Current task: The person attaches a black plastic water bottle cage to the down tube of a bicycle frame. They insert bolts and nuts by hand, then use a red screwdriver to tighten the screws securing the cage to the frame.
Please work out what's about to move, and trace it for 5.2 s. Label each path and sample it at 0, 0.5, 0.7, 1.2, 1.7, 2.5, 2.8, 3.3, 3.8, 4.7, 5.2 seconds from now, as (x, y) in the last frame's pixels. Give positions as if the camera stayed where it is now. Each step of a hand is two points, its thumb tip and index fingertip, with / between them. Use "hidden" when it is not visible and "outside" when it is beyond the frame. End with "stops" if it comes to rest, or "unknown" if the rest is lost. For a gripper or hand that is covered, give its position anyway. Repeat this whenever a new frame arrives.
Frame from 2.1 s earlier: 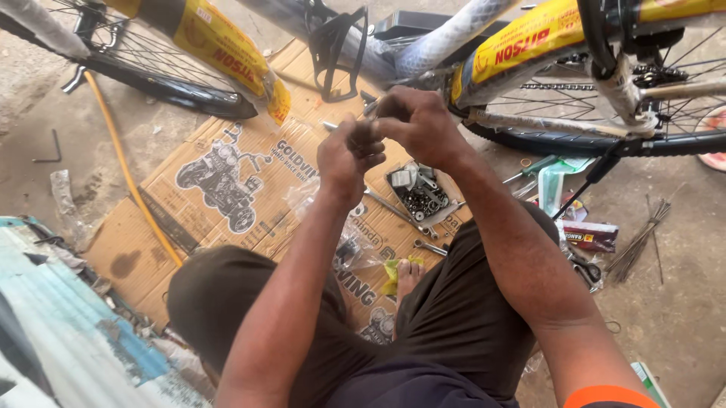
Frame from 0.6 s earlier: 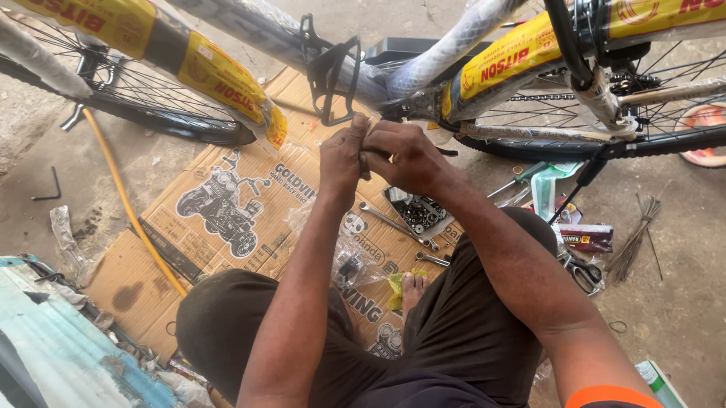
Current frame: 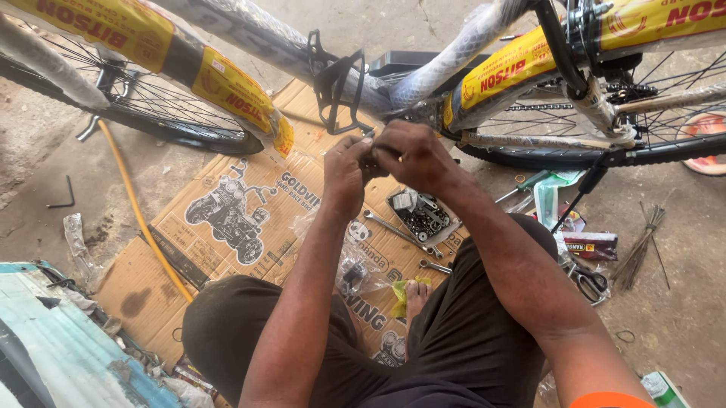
black plastic bottle cage: (338, 86) (338, 86) (338, 86) (338, 86) (338, 86) (338, 86) (344, 76) (346, 65) (342, 64) (344, 61) (350, 50)
left hand: (364, 138)/(372, 147) (358, 127)/(372, 147) (359, 136)/(374, 138) (360, 130)/(367, 140) (359, 131)/(369, 138) (325, 149)/(334, 147) (334, 117)/(347, 124) (352, 103)/(360, 97) (349, 100)/(362, 98) (364, 98)/(371, 86) (377, 86)/(389, 82)
right hand: (375, 150)/(378, 152) (373, 159)/(377, 158) (377, 146)/(376, 145) (373, 151)/(378, 150) (376, 140)/(378, 142) (386, 129)/(382, 129) (385, 101)/(383, 103) (367, 86)/(366, 76) (349, 85)/(351, 78) (359, 81)/(354, 75) (363, 68)/(366, 60)

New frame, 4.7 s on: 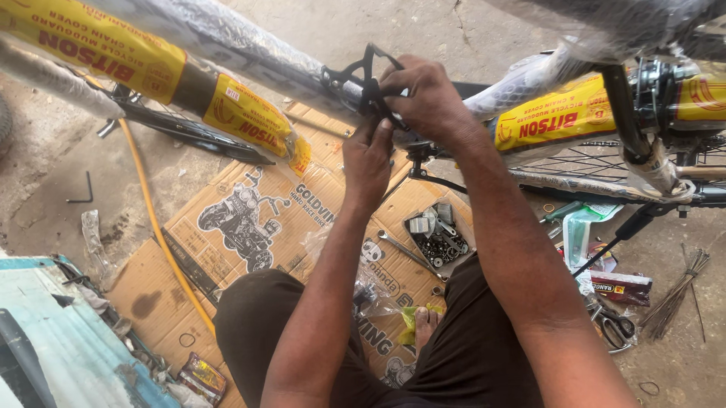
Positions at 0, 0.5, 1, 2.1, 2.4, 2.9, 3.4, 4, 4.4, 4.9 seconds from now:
black plastic bottle cage: (368, 88) (378, 75) (378, 75) (373, 87) (369, 93) (367, 93) (372, 88) (377, 78) stops
left hand: (387, 122)/(395, 108) (402, 111)/(415, 105) (403, 109)/(412, 99) (383, 117)/(392, 110) (379, 121)/(390, 128) (364, 125)/(367, 119) (352, 51)/(335, 55) (364, 53)/(355, 72) stops
right hand: (383, 102)/(378, 96) (388, 88)/(391, 80) (384, 84)/(389, 76) (378, 97)/(384, 87) (378, 103)/(386, 94) (379, 97)/(394, 103) (375, 98)/(390, 114) (382, 93)/(377, 104) (384, 99)/(382, 104) (375, 96)/(387, 101)

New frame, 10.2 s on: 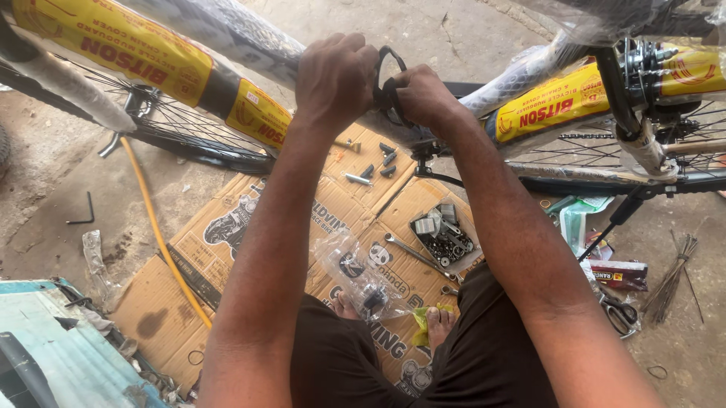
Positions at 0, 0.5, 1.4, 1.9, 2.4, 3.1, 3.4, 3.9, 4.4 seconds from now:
left hand: (366, 60)/(360, 75) (375, 57)/(356, 74) (344, 17)/(350, 13) (362, 32)/(364, 30) (361, 30)/(362, 30) (365, 34)/(366, 34) (356, 40)/(360, 40) (434, 58)/(452, 63) (565, 125)/(561, 107)
right hand: (383, 97)/(379, 103) (374, 104)/(378, 103) (386, 101)/(390, 99) (373, 101)/(380, 100) (387, 99)/(387, 92) (371, 100)/(375, 97) (399, 97)/(396, 96) (470, 57)/(426, 90) (619, 102)/(607, 109)

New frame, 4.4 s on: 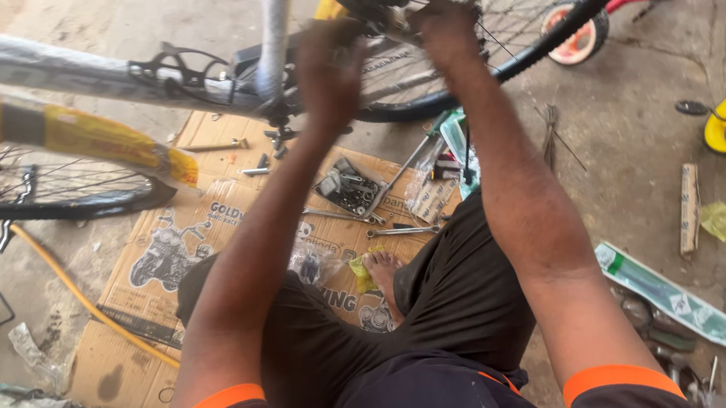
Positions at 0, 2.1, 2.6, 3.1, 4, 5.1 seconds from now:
red screwdriver: hidden hidden hidden hidden outside (585, 37)
right hand: (409, 8)/(409, 19) (357, 38)/(355, 29) (503, 54)/(502, 57) outside outside (561, 50)/(559, 45)

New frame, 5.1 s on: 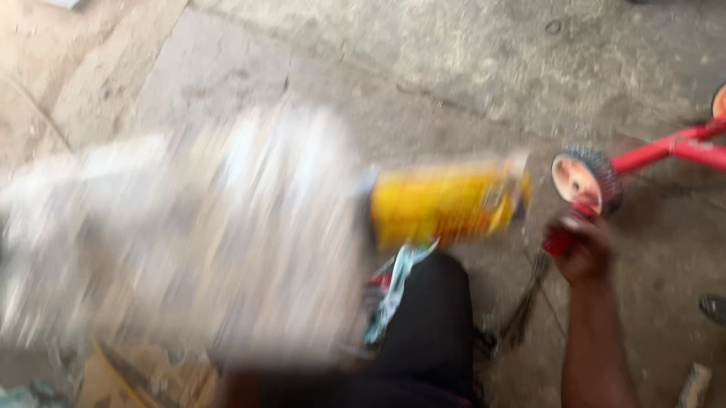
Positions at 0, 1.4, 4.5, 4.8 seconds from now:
red screwdriver: (567, 230) (211, 245) (299, 278) (265, 276)
left hand: (277, 252)/(257, 239) (395, 233)/(399, 215) unknown
right hand: (545, 227)/(544, 218) (252, 287)/(245, 269) (279, 283)/(294, 287) (281, 303)/(288, 284)

